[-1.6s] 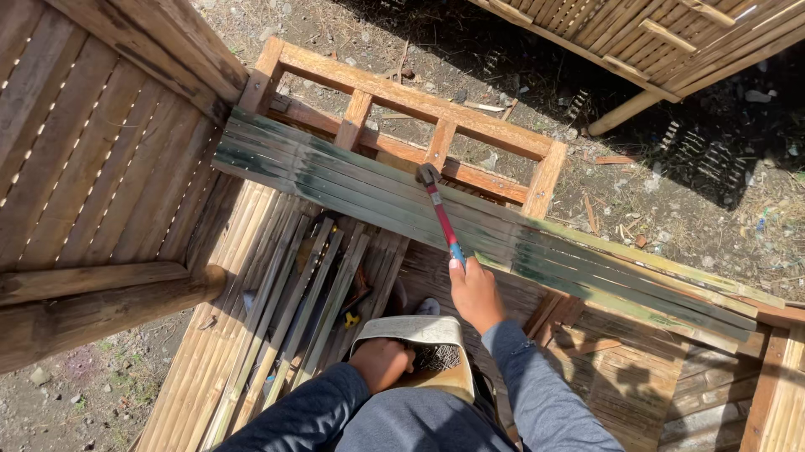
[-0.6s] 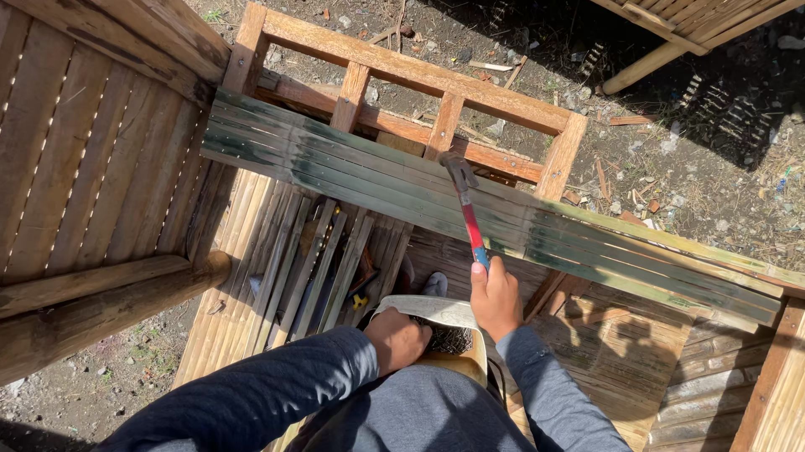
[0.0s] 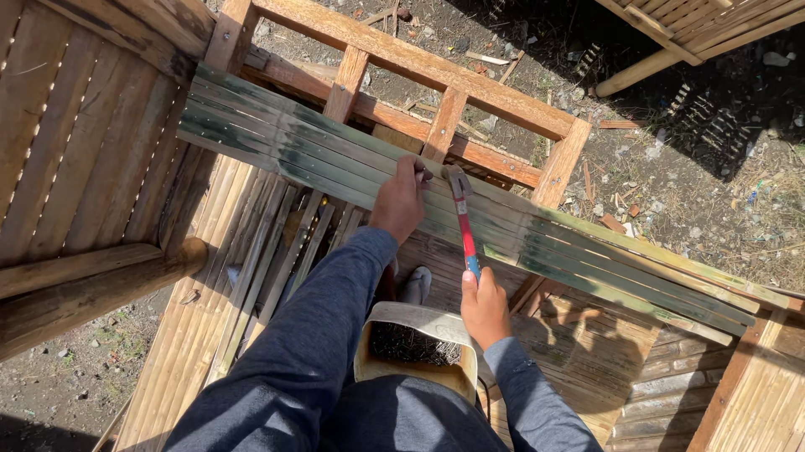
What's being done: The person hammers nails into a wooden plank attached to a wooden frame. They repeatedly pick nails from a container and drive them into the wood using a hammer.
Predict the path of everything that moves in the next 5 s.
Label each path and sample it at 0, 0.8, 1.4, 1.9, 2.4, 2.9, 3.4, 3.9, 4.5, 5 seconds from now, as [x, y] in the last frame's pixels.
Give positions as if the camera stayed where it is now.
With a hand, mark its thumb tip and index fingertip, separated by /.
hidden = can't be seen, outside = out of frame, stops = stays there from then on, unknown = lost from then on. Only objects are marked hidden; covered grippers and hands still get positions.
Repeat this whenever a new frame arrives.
claw hammer with red and blue handle: [463, 221] [467, 205] [653, 210] [433, 225] [432, 214] [476, 222] [477, 207] [576, 264] [454, 209] [479, 244]
left hand: [421, 175]/[419, 165] [428, 170]/[430, 161] [421, 282]/[424, 270] [402, 341]/[410, 331] [388, 359]/[410, 348] [432, 169]/[433, 162] [433, 169]/[436, 164] [426, 368]/[437, 365] [412, 346]/[419, 331] [444, 354]/[458, 342]
right hand: [467, 273]/[476, 283] [470, 267]/[475, 278] [545, 302]/[519, 283] [450, 277]/[459, 281] [445, 270]/[456, 278] [476, 281]/[479, 297] [477, 275]/[481, 290] [510, 308]/[493, 291] [460, 270]/[462, 272] [485, 301]/[489, 307]

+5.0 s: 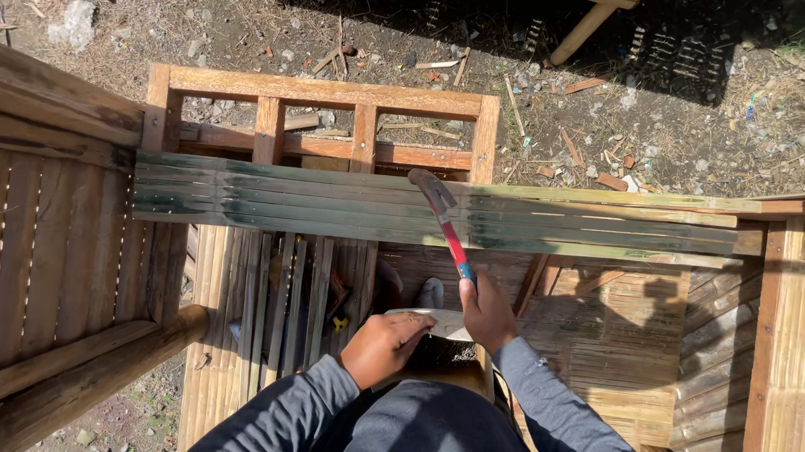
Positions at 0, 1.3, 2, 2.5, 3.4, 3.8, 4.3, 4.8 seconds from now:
claw hammer with red and blue handle: [448, 229] [523, 238] [549, 246] [525, 243] [527, 226] [519, 216] [463, 247] [342, 317]
left hand: [423, 336]/[433, 321] [494, 193]/[495, 187] [540, 254]/[539, 214] [540, 235]/[550, 197] [555, 233]/[561, 200] [493, 297]/[501, 267] [332, 330]/[327, 317] [246, 347]/[237, 342]
right hand: [464, 282]/[472, 288] [524, 300]/[525, 308] [549, 303]/[538, 320] [533, 298]/[529, 310] [530, 273]/[533, 287] [518, 271]/[518, 286] [465, 286]/[464, 301] [357, 348]/[374, 352]

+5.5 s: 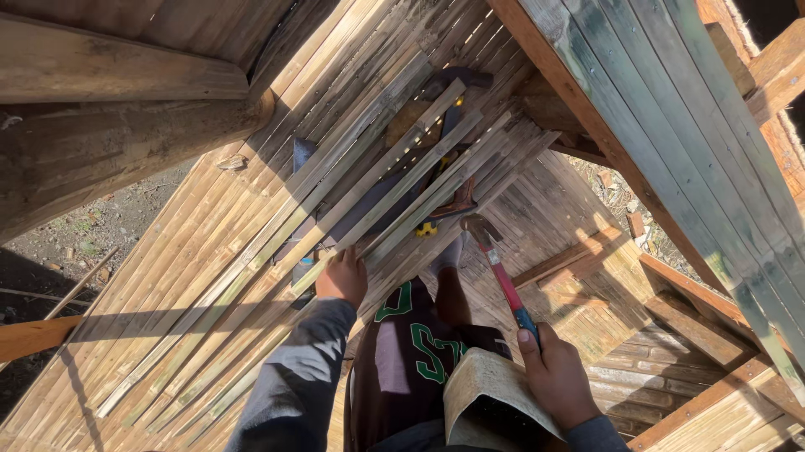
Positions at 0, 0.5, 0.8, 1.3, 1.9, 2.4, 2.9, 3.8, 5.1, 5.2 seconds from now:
claw hammer with red and blue handle: [503, 279] [479, 279] [464, 293] [370, 425] outside outside outside outside outside outside
long thin bamboo slat: [343, 271] [353, 300] [336, 293] [371, 423] [768, 193] [732, 177] [744, 166] [752, 116] stops
left hand: [359, 260]/[354, 251] [354, 291]/[345, 276] [327, 293]/[322, 294] [498, 412]/[483, 393] outside [690, 326]/[667, 321] [640, 301]/[640, 286] [616, 238]/[644, 216] outside outside
right hand: [522, 330]/[531, 346] [498, 325]/[512, 335] [474, 350]/[493, 338] outside/[521, 433] outside outside outside outside outside outside

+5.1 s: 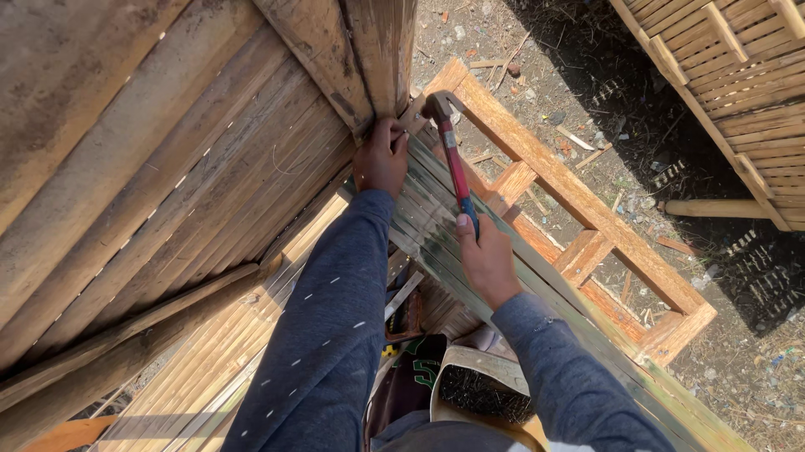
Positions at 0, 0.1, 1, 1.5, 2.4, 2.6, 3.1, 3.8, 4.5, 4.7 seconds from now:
claw hammer with red and blue handle: [453, 161] [489, 170] [487, 165] [491, 174] [447, 151] [426, 171] [535, 266] [534, 263] [520, 255] [543, 270]
left hand: [404, 134]/[396, 126] [405, 134]/[397, 121] [428, 143]/[379, 124] [424, 144]/[380, 125] [460, 414]/[459, 413] [466, 390]/[468, 379] [468, 408]/[472, 397] [490, 206]/[496, 199] [483, 208]/[491, 201] [517, 262]/[528, 244]
right hand: [460, 216]/[468, 228] [478, 227]/[490, 223] [493, 239]/[483, 247] [464, 242]/[456, 248] [449, 221]/[454, 233] [446, 229]/[460, 245] [536, 325]/[536, 331] [536, 321]/[530, 335] [523, 314]/[525, 322] [537, 323]/[526, 336]

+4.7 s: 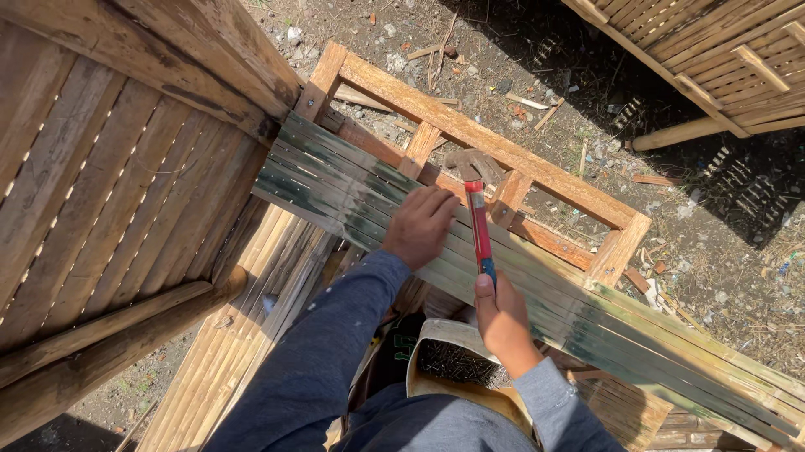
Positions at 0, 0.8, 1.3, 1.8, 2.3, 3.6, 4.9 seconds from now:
claw hammer with red and blue handle: [478, 216] [444, 213] [454, 187] [551, 177] [469, 194] [638, 356] [568, 260]
left hand: [450, 215]/[455, 195] [471, 223]/[471, 199] [476, 238]/[470, 191] [430, 299]/[437, 280] [455, 349]/[457, 339] [504, 237]/[510, 216] [514, 407]/[525, 398]
right hand: [481, 269]/[480, 286] [469, 268]/[461, 282] [462, 258]/[450, 277] [518, 259]/[495, 260] [488, 251]/[500, 255] [586, 372]/[570, 351] [563, 320]/[560, 324]

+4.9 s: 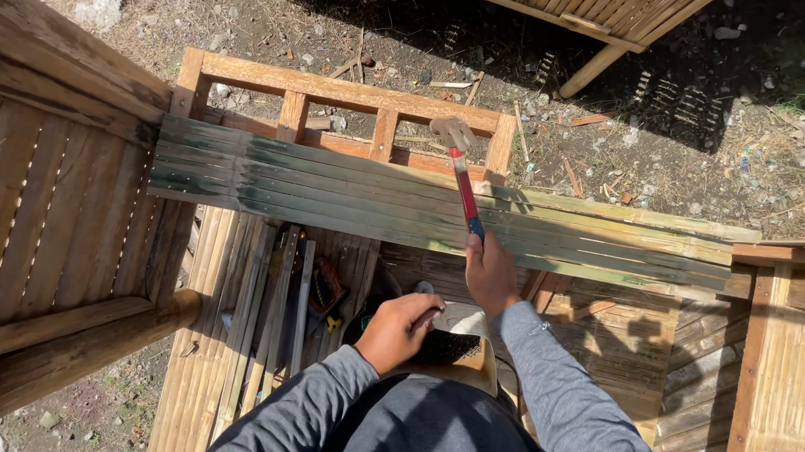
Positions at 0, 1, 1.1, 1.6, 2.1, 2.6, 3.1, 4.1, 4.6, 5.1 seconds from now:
claw hammer with red and blue handle: [463, 180] [521, 249] [519, 236] [544, 255] [557, 230] [561, 228] [679, 276] [527, 205] [521, 221] [487, 221]
left hand: [432, 314]/[439, 302] [495, 202]/[494, 196] [495, 201]/[494, 194] [525, 241]/[535, 218] [579, 221]/[567, 197] [567, 220]/[561, 200] [574, 244]/[561, 199] [566, 252]/[557, 202] [498, 288]/[511, 255] [471, 286]/[464, 263]
right hand: [473, 234]/[478, 244] [516, 298]/[519, 305] [515, 295]/[519, 308] [535, 308]/[529, 320] [562, 286]/[551, 296] [569, 292]/[554, 304] [613, 301]/[580, 292] [546, 260]/[535, 264] [528, 269]/[523, 265] [507, 270]/[514, 278]

